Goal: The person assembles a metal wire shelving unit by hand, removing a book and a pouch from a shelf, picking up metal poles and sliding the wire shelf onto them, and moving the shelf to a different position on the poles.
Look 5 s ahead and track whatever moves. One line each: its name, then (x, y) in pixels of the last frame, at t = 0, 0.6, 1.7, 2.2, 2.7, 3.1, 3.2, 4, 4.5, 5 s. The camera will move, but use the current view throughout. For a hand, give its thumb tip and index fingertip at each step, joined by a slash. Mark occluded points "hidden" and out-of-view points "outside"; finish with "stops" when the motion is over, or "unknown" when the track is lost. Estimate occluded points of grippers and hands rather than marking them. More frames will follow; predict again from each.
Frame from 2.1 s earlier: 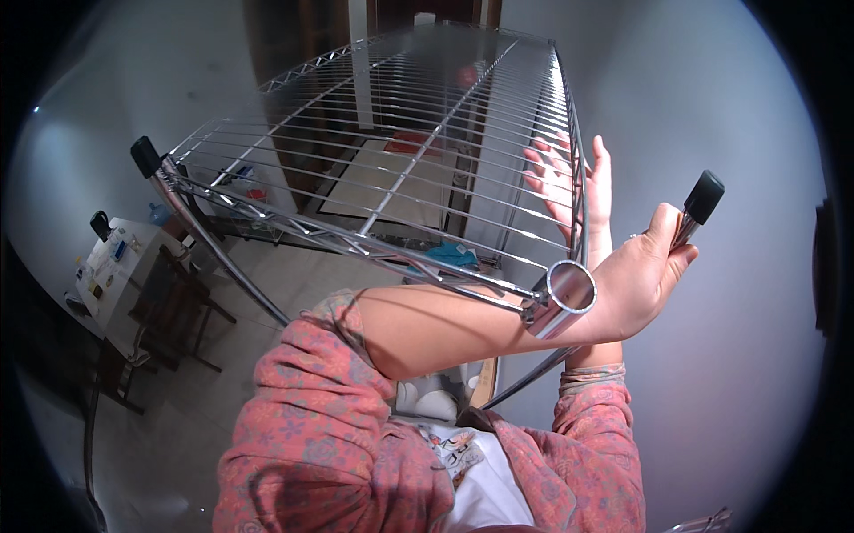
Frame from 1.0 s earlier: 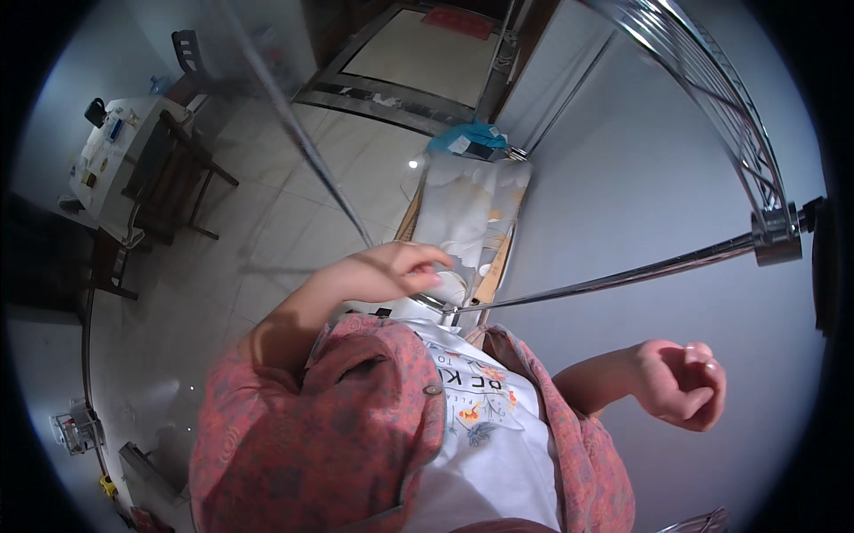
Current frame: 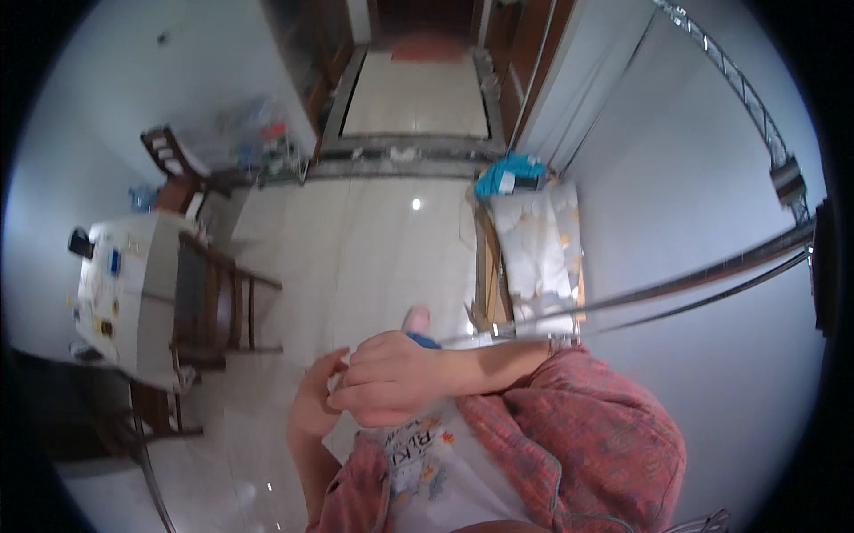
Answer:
chrome wire shelf: (734, 80) (734, 104) (737, 139) (691, 76) (683, 59) (680, 34) (677, 19) (669, 4) (674, 29) (685, 53)
chrome pole: (534, 73) (534, 73) (534, 73) (534, 73) (568, 49) (576, 78) (581, 83) (674, 92) (551, 77) (564, 69)
left hand: (348, 377)/(343, 354) (343, 175)/(346, 166) outside outside outside outside outside outside outside outside
right hand: (357, 398)/(337, 385) (684, 29)/(710, 52) (682, 37)/(725, 80) (648, 45)/(690, 78) outside outside outside outside outside outside

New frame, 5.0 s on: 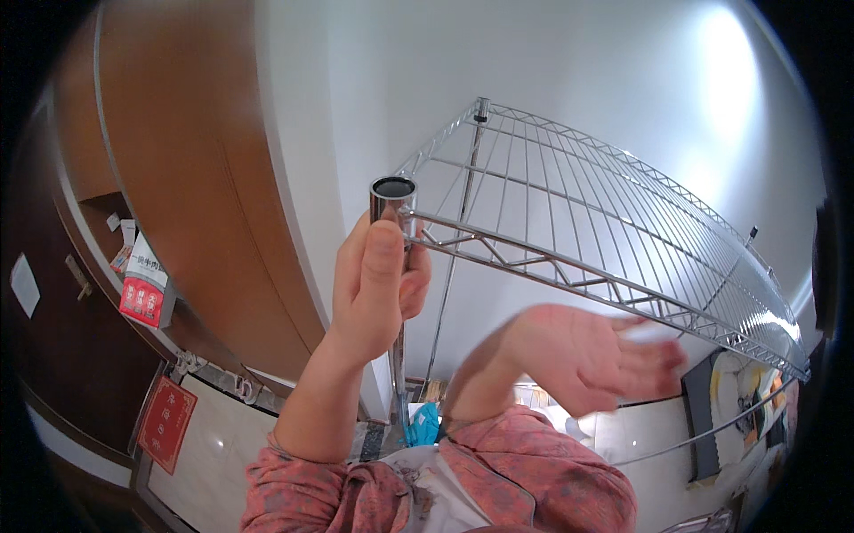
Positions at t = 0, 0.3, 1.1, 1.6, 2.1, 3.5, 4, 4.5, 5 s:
chrome wire shelf: (607, 220) (616, 229) (560, 219) (544, 214) (541, 214) (504, 270) (552, 262) (609, 258) (598, 234)
chrome pole: (398, 366) (405, 362) (397, 388) (416, 387) (413, 403) hidden (407, 400) (411, 385) (403, 406)
left hand: (370, 221)/(419, 238) (384, 211)/(436, 235) (378, 226)/(430, 238) (387, 234)/(437, 241) (417, 242)/(445, 251) (389, 286)/(435, 279) (407, 283)/(437, 239) (422, 281)/(436, 261) (421, 287)/(430, 269)
right hand: (614, 411)/(676, 371) (598, 357)/(647, 278) (414, 230)/(412, 216) (408, 306)/(401, 292) (452, 337)/(435, 330) (415, 182)/(421, 175) (465, 406)/(463, 402) (626, 394)/(638, 365) (642, 330)/(622, 286)

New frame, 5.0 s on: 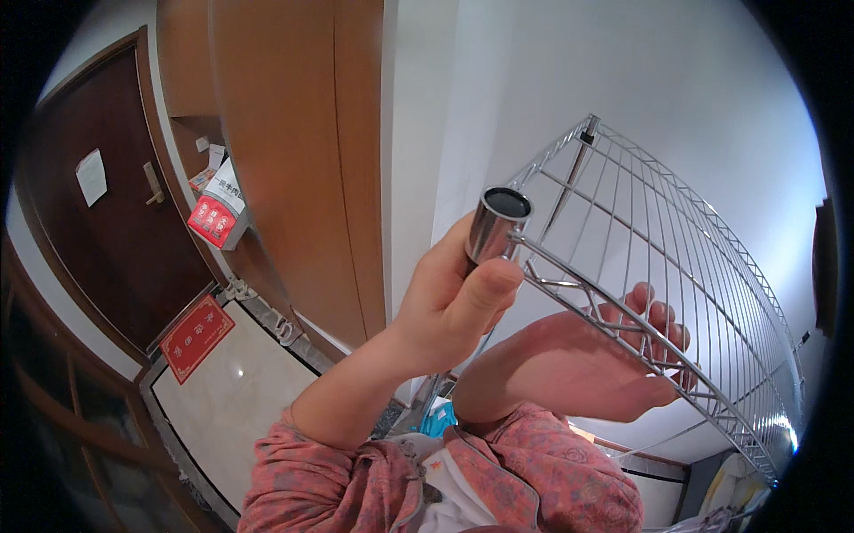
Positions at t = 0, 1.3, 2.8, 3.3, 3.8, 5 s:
chrome wire shelf: (667, 273) (658, 278) (677, 268) (687, 271) (683, 264) (725, 322)
chrome pole: (430, 393) (414, 396) (429, 388) (436, 385) (432, 385) (453, 339)
left hand: (510, 269)/(513, 262) (525, 264)/(526, 250) (540, 264)/(530, 253) (529, 264)/(532, 251) (537, 251)/(532, 249) (441, 192)/(483, 196)
right hand: (678, 382)/(674, 333) (710, 438)/(747, 393) (691, 433)/(742, 398) (566, 490)/(635, 503) (673, 444)/(730, 414) (450, 425)/(460, 400)

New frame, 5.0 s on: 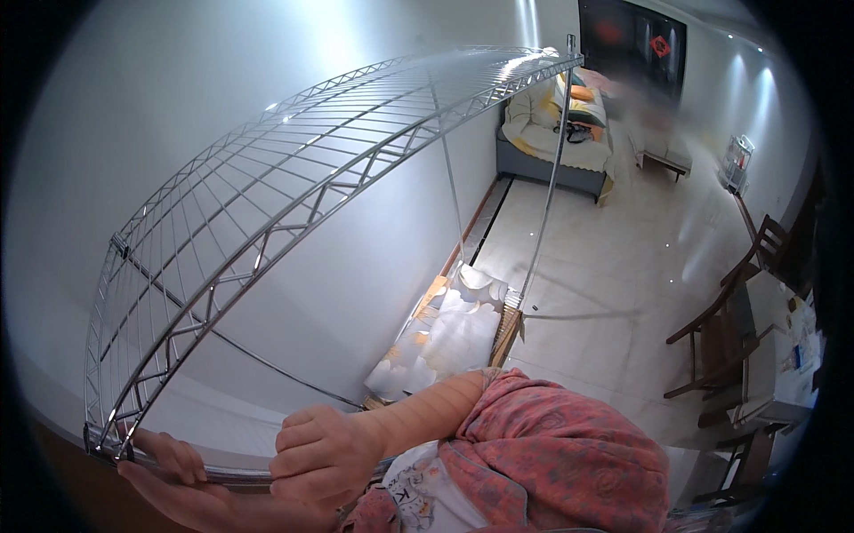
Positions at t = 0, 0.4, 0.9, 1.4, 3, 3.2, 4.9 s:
chrome wire shelf: (287, 167) (208, 257) (162, 294) (187, 257) (112, 345) (104, 337) (258, 149)
chrome pole: (240, 476) (263, 484) (251, 465) (235, 466) (241, 448) (244, 456) hidden
left hand: (115, 458)/(123, 418) (120, 470)/(133, 427) (123, 460)/(130, 412) (61, 440)/(64, 373) (112, 455)/(145, 406) (96, 441)/(145, 415) unknown
right hand: (306, 504)/(282, 490) (318, 464)/(305, 465) (286, 409)/(274, 406) (319, 197)/(322, 165) (250, 446)/(233, 464) (198, 386)/(179, 380) (548, 279)/(540, 270)

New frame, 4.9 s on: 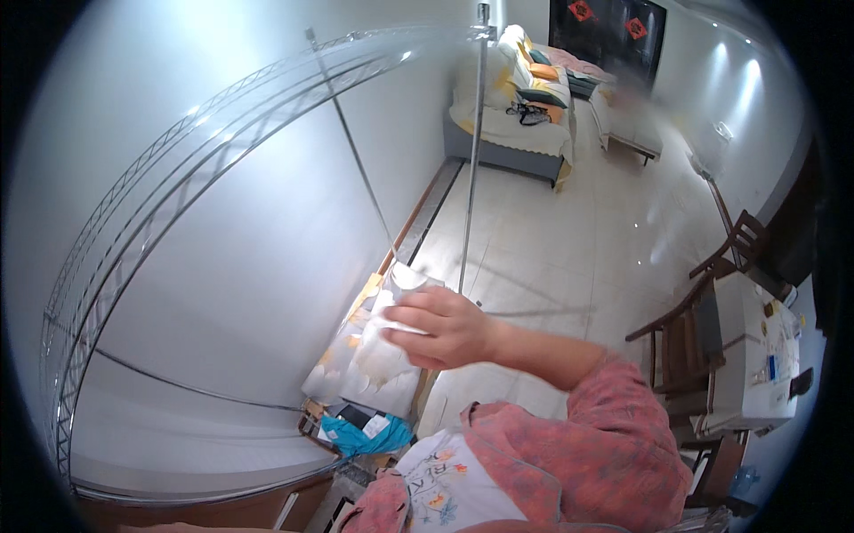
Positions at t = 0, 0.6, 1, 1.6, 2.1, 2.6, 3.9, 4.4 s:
chrome wire shelf: (187, 160) (187, 160) (187, 160) (187, 160) (187, 160) (449, 16) (359, 65) (366, 42)
chrome pole: (472, 173) (472, 173) (472, 173) (459, 105) (434, 111) (425, 137) (490, 132) (490, 132)
right hand: (408, 339)/(390, 333) (560, 322)/(555, 315) (546, 157)/(538, 144) (471, 1)/(449, 13) (463, 5)/(448, 11) (353, 15)/(344, 23) (272, 51)/(253, 63) (285, 40)/(269, 51)

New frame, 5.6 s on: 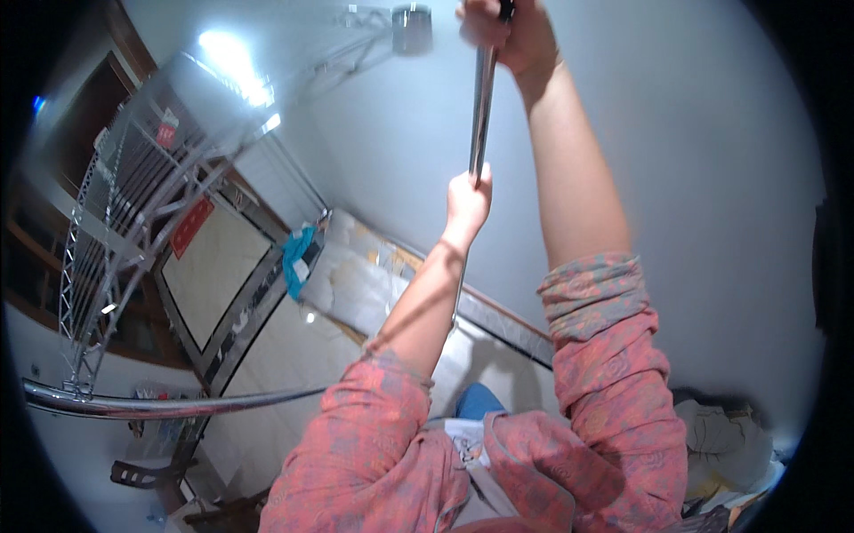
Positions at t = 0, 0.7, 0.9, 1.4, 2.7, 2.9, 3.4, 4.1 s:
chrome pole with black sleeve: (478, 153) (444, 144) (441, 136) (447, 155) (445, 162) (445, 163) (446, 166) (437, 164)
left hand: (486, 165)/(481, 191) (467, 171)/(465, 196) (462, 177)/(464, 186) (467, 171)/(468, 192) (462, 170)/(465, 183) (462, 169)/(464, 183) (463, 170)/(465, 185) (454, 168)/(457, 188)
right hand: outside (496, 73)/(483, 73) (445, 129)/(462, 124) (449, 133)/(449, 124) (446, 137)/(453, 129) (445, 136)/(450, 127) (443, 133)/(450, 123) (436, 127)/(438, 108)

